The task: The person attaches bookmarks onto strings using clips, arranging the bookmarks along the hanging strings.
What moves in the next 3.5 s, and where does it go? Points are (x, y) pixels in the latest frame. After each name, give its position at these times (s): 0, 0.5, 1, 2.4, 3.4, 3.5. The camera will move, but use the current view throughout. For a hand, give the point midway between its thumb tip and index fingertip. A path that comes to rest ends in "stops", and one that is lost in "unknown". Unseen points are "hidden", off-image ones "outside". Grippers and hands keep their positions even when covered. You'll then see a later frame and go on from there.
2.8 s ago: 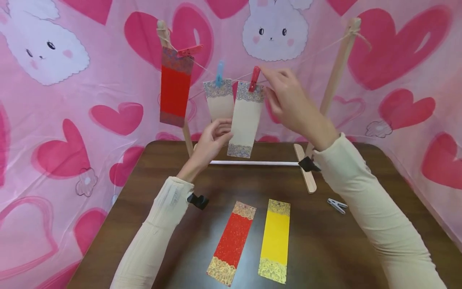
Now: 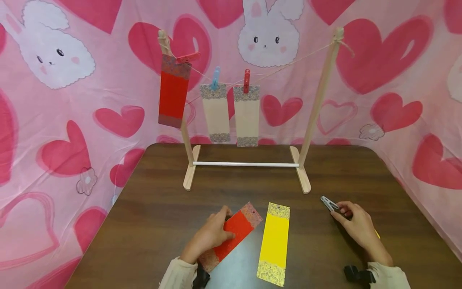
red bookmark: (230, 236) (230, 225) (232, 224) (246, 187) (278, 131) (280, 126)
gray clothespin: (330, 205) (331, 205) (330, 206) (335, 169) (307, 86) (297, 78)
left hand: (234, 230) (231, 220) (233, 219) (243, 186) (272, 130) (273, 126)
right hand: (337, 212) (338, 212) (338, 213) (344, 170) (309, 80) (300, 70)

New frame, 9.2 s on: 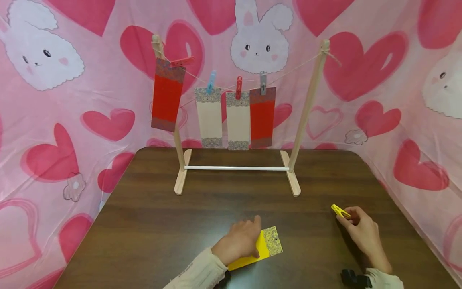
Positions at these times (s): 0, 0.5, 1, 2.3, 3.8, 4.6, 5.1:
yellow bookmark: (254, 249) (249, 233) (252, 217) (254, 212) (281, 147) (297, 110) (296, 110)
yellow clothespin: (340, 211) (335, 208) (329, 215) (327, 204) (344, 107) (302, 55) (301, 65)
left hand: (258, 242) (257, 225) (256, 210) (258, 204) (282, 134) (293, 98) (293, 100)
right hand: (344, 217) (343, 211) (342, 213) (332, 202) (349, 105) (302, 43) (300, 53)

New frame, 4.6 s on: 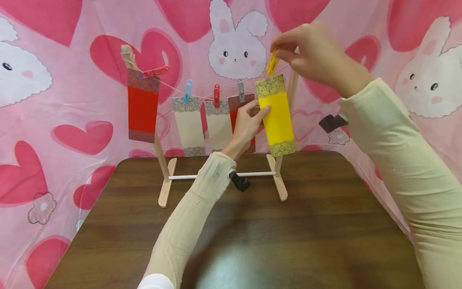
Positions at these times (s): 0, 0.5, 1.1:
yellow clothespin: (273, 63) (275, 72) (276, 64)

